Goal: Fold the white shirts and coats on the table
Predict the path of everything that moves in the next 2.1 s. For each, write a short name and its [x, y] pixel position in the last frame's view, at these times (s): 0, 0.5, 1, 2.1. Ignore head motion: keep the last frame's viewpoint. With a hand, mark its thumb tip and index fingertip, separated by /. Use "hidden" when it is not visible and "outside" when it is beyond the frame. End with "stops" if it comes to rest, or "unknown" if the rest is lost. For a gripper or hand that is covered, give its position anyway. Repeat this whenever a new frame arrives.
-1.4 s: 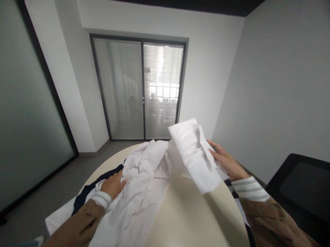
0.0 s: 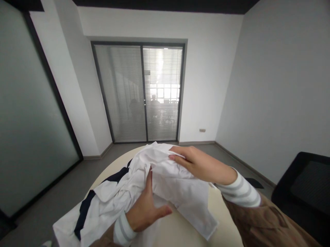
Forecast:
white garment: [183, 187] [133, 178] [122, 150] [116, 199]
small folded white cloth: [212, 169] [212, 169] [212, 169] [195, 163]
left hand: [169, 204]/[156, 167] [116, 156]/[122, 154] [124, 138]/[117, 126] [116, 186]/[119, 178]

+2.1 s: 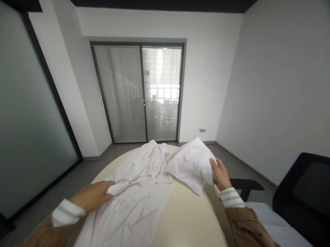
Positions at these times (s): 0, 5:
pile of white shirts and coats: [137, 192] [122, 183]
right hand: [211, 159]/[210, 157] [120, 210]/[126, 183]

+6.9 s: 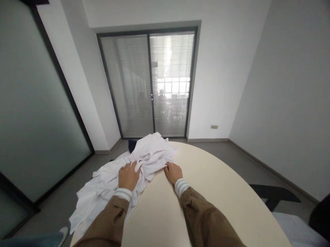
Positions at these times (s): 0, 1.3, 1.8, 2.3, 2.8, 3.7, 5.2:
pile of white shirts and coats: [124, 177] [119, 174] [116, 197] stops
left hand: [139, 166]/[136, 162] [137, 170]/[139, 162] [171, 185]/[173, 176] [163, 175]/[166, 171] [172, 189]/[172, 176] [173, 193]/[171, 179] [151, 168]/[145, 157]
right hand: [166, 166]/[166, 163] [161, 164]/[161, 157] [200, 176]/[200, 168] [204, 171]/[201, 167] [193, 185]/[191, 172] [193, 187]/[191, 178] [191, 189]/[190, 177]

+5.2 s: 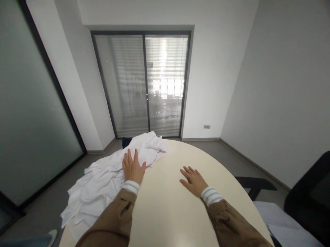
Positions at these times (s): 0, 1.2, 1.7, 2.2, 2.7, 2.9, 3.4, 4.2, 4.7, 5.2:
white button-up shirt: [154, 152] [165, 173] [165, 185] [167, 186] [172, 184] [171, 180] [172, 179] [175, 192] [176, 193] [179, 196]
left hand: [143, 161]/[138, 151] [151, 174]/[149, 165] [148, 169]/[147, 167] [147, 168]/[143, 160] [153, 182]/[155, 171] [147, 176]/[152, 170] [173, 209]/[177, 194] [178, 213]/[177, 223] [173, 211]/[176, 195] [171, 227]/[177, 206]
right hand: [181, 180]/[181, 170] [187, 168]/[183, 167] [192, 167]/[198, 158] [192, 172]/[201, 157] [198, 167]/[208, 156] [197, 173]/[195, 161] [196, 175]/[194, 162] [206, 174]/[204, 166] [207, 177]/[210, 171] [212, 177]/[214, 178]

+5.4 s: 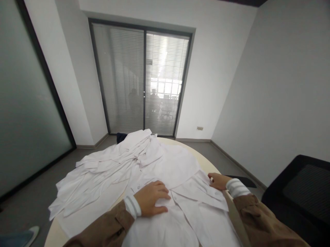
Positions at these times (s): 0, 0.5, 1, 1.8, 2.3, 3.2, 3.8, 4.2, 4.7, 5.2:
white button-up shirt: [171, 191] [169, 192] [168, 192] [166, 182] [165, 179] [166, 179] [166, 185] [161, 182] stops
left hand: [167, 213]/[172, 200] [166, 206]/[171, 196] [147, 173]/[149, 168] [154, 186]/[157, 173] [153, 186]/[156, 172] [145, 168]/[143, 160] [142, 169]/[144, 163] [140, 168]/[144, 163] [140, 167]/[142, 161] [143, 168]/[146, 162]
right hand: [210, 186]/[208, 181] [184, 179]/[185, 167] [185, 169]/[190, 167] [179, 155]/[180, 156] [170, 151]/[171, 153] [169, 157]/[172, 151] [167, 159]/[171, 160] [157, 147]/[156, 147] [153, 154]/[154, 154] [148, 147]/[151, 149]

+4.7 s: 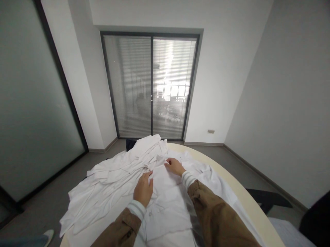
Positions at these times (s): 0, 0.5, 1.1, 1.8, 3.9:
white button-up shirt: [173, 196] [173, 198] [177, 203] [185, 206] [189, 202]
left hand: [150, 179]/[153, 172] [154, 181]/[157, 174] [148, 179]/[154, 175] [169, 210]/[171, 192] [171, 216]/[177, 203]
right hand: [164, 164]/[165, 164] [159, 156]/[162, 158] [167, 170]/[170, 161] [203, 169]/[203, 164] unknown

